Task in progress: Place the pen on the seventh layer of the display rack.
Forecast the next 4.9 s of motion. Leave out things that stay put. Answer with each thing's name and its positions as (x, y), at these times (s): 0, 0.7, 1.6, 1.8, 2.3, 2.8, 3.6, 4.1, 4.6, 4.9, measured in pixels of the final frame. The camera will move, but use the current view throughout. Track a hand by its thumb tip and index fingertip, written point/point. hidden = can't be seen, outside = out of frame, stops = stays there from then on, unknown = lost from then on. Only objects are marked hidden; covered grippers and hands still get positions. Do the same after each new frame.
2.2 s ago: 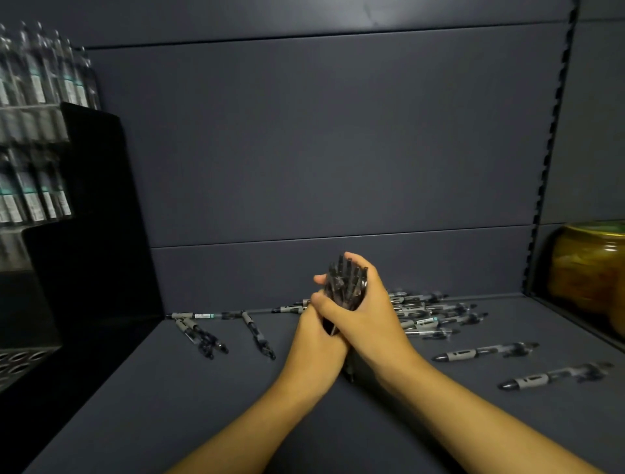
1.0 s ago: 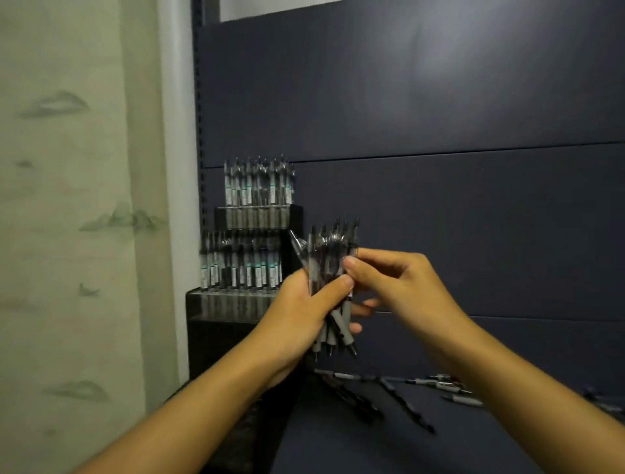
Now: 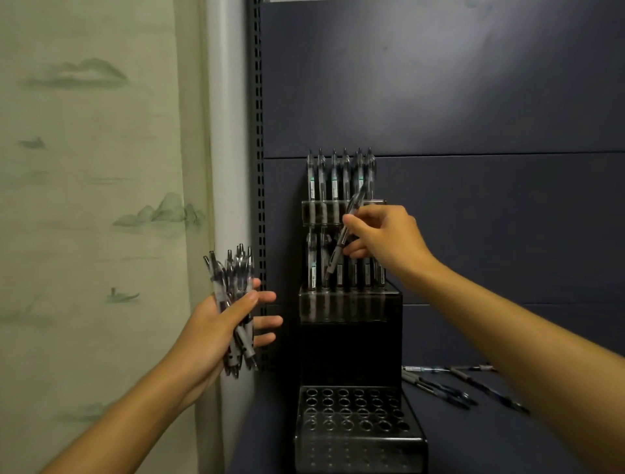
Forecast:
bunch of grey gel pens: (235, 311) (245, 308) (287, 307) (273, 310) (263, 314) (267, 318) (314, 304) (285, 308) stops
grey gel pen: (347, 230) (325, 260) hidden hidden (327, 267) stops
grey gel pen: hidden hidden (325, 275) (338, 242) (350, 246) (340, 265) (347, 265) (352, 265) stops
grey gel pen: hidden hidden hidden hidden hidden hidden (335, 287) (369, 223) (357, 257) (357, 266)
left hand: (256, 291)/(264, 281) (266, 288)/(273, 275) (305, 284)/(319, 277) (291, 290)/(304, 282) (282, 292)/(294, 282) (285, 299)/(298, 287) (336, 283)/(349, 271) (305, 287)/(318, 278) (309, 286)/(323, 281) (311, 290)/(325, 285)
right hand: (347, 216)/(343, 219) (316, 260)/(329, 260) (324, 239)/(326, 252) (334, 216)/(335, 219) (349, 224)/(351, 219) (332, 255)/(343, 257) (332, 264)/(328, 272) (373, 200)/(371, 201) (353, 239)/(356, 242) (347, 256)/(362, 263)

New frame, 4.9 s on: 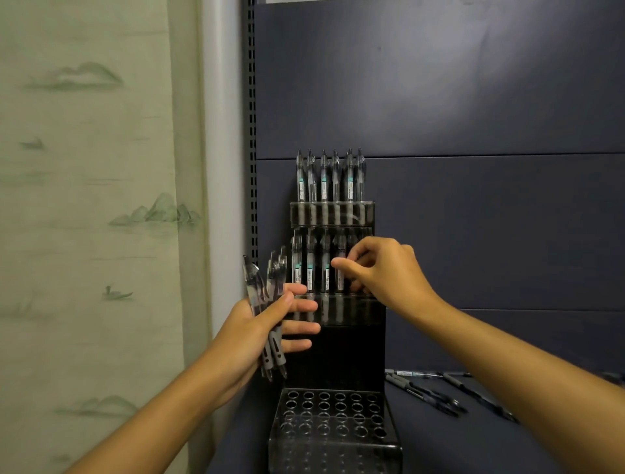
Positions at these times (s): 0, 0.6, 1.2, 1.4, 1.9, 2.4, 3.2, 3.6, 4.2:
bunch of grey gel pens: (269, 313) (297, 313) (271, 323) (271, 319) (276, 323) (286, 320) (292, 326) (294, 330) (306, 333)
grey gel pen: hidden (314, 304) (376, 233) (369, 242) (354, 265) (354, 268) stops
grey gel pen: hidden hidden hidden hidden hidden hidden (372, 222) (380, 245) (370, 272)
left hand: (291, 292)/(307, 288) (324, 293)/(341, 284) (294, 301)/(313, 291) (295, 298)/(312, 288) (303, 309)/(316, 292) (312, 303)/(327, 292) (320, 311)/(339, 308) (322, 318)/(340, 317) (335, 325)/(355, 325)
right hand: (331, 258)/(347, 265) (314, 275)/(310, 280) (376, 210)/(380, 210) (368, 219)/(371, 220) (348, 248)/(359, 253) (321, 265)/(331, 268) (379, 196)/(372, 197) (382, 220)/(377, 223) (362, 259)/(374, 262)

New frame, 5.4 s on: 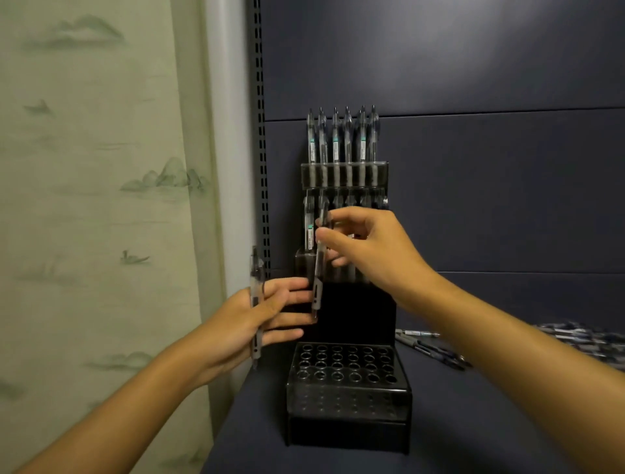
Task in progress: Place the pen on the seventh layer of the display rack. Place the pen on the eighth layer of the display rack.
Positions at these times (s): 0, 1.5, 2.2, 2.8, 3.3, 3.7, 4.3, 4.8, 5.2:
grey gel pen: (320, 259) (308, 325) (308, 325) (308, 325) (308, 325) (308, 325) (308, 325) hidden hidden
grey gel pen: (257, 305) (267, 314) (331, 301) (325, 320) (325, 322) (324, 325) (324, 325) hidden hidden
bunch of grey gel pens: hidden hidden hidden hidden hidden hidden (458, 357) (558, 361) (560, 364)
left hand: (287, 288)/(308, 281) (300, 300)/(313, 273) (263, 331)/(269, 312) (260, 335)/(273, 320) (386, 310)/(397, 292) (506, 341)/(534, 336) (453, 354)/(459, 345) (566, 368)/(558, 351) (562, 368)/(550, 350)
right hand: (318, 230)/(318, 219) (243, 271)/(251, 265) (330, 273)/(333, 270) (314, 305)/(332, 307) (397, 292)/(410, 302) (503, 348)/(502, 340) (520, 358)/(503, 351) (581, 339)/(554, 330) (575, 342)/(555, 330)

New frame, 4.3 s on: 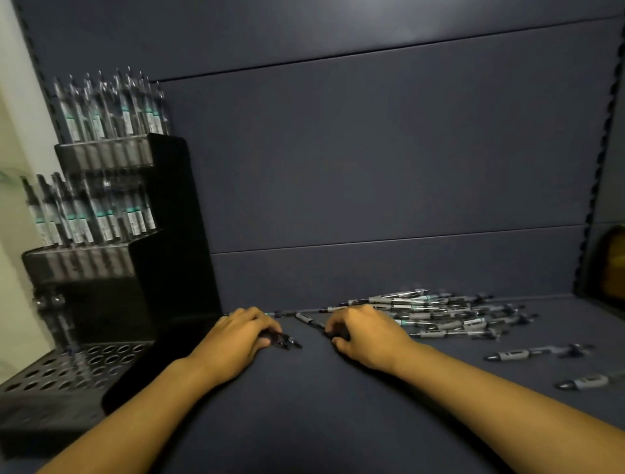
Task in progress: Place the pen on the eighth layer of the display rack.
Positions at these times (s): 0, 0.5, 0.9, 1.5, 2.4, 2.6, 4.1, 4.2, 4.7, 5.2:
bunch of grey gel pens: (278, 339) (370, 336) (371, 339) (384, 338) (396, 329) (392, 334) (368, 302) (370, 300) (375, 305) (373, 295)
left hand: (271, 337)/(284, 326) (373, 342)/(376, 324) (367, 343)/(369, 324) (387, 349)/(386, 312) (388, 343)/(370, 333) (379, 342)/(369, 337) (374, 293)/(378, 294) (381, 298)/(389, 292) (393, 324)/(381, 284) (379, 306)/(384, 281)
right hand: (335, 335)/(326, 328) (402, 309)/(382, 302) (404, 312)/(394, 300) (401, 311)/(386, 311) (425, 304)/(418, 305) (433, 293)/(425, 298) (333, 296)/(356, 259) (337, 291)/(357, 261) (348, 298)/(362, 278) (338, 292)/(359, 263)

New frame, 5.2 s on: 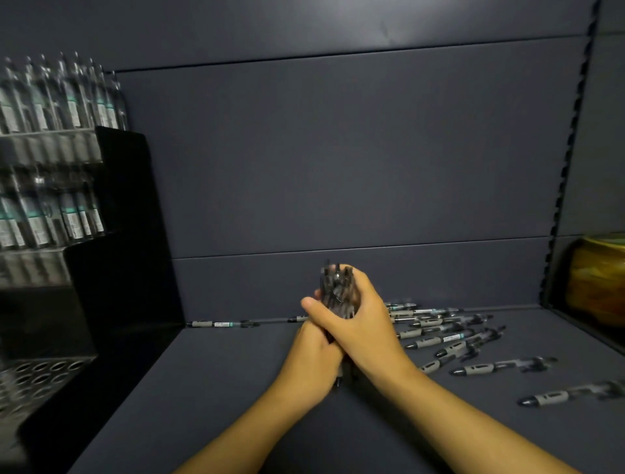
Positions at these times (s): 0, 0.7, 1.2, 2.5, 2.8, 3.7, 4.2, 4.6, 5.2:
bunch of grey gel pens: (339, 308) (256, 266) (44, 269) outside outside outside outside outside outside
grey gel pen: hidden (283, 264) (78, 273) outside outside stops
grey gel pen: hidden hidden hidden hidden hidden outside outside (9, 341) outside
left hand: (345, 319)/(352, 293) (278, 248)/(293, 251) (53, 248)/(96, 252) outside outside outside outside outside outside
right hand: (301, 304)/(325, 274) (282, 235)/(280, 244) (68, 238)/(74, 240) outside/(6, 330) outside/(10, 345) outside outside/(22, 281) (2, 329)/(28, 329) outside

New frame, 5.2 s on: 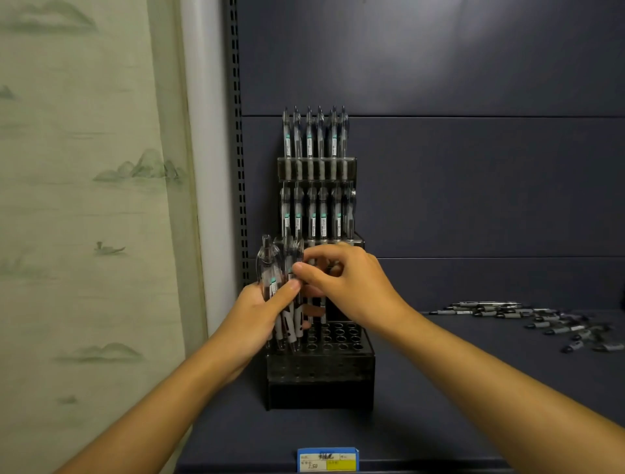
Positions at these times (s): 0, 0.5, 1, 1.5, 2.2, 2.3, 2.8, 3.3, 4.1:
bunch of grey gel pens: (279, 291) (267, 292) (248, 296) (251, 293) (278, 292) (278, 294) (232, 285) (236, 287) (247, 297)
grey gel pen: (297, 283) (340, 236) (350, 287) (345, 294) (345, 314) stops
grey gel pen: hidden hidden hidden hidden (295, 283) (297, 283) (362, 270) (359, 282) (354, 302)
left hand: (295, 279)/(311, 272) (285, 277)/(301, 276) (264, 281)/(281, 280) (269, 276)/(286, 277) (298, 281)/(315, 278) (301, 282)/(318, 283) (252, 272)/(271, 268) (255, 273)/(272, 271) (268, 283)/(285, 281)
right hand: (295, 262)/(297, 263) (332, 211)/(337, 208) (343, 270)/(348, 267) (335, 277)/(344, 277) (278, 266)/(288, 263) (286, 260)/(290, 265) (356, 249)/(356, 245) (353, 261)/(353, 253) (342, 300)/(361, 301)

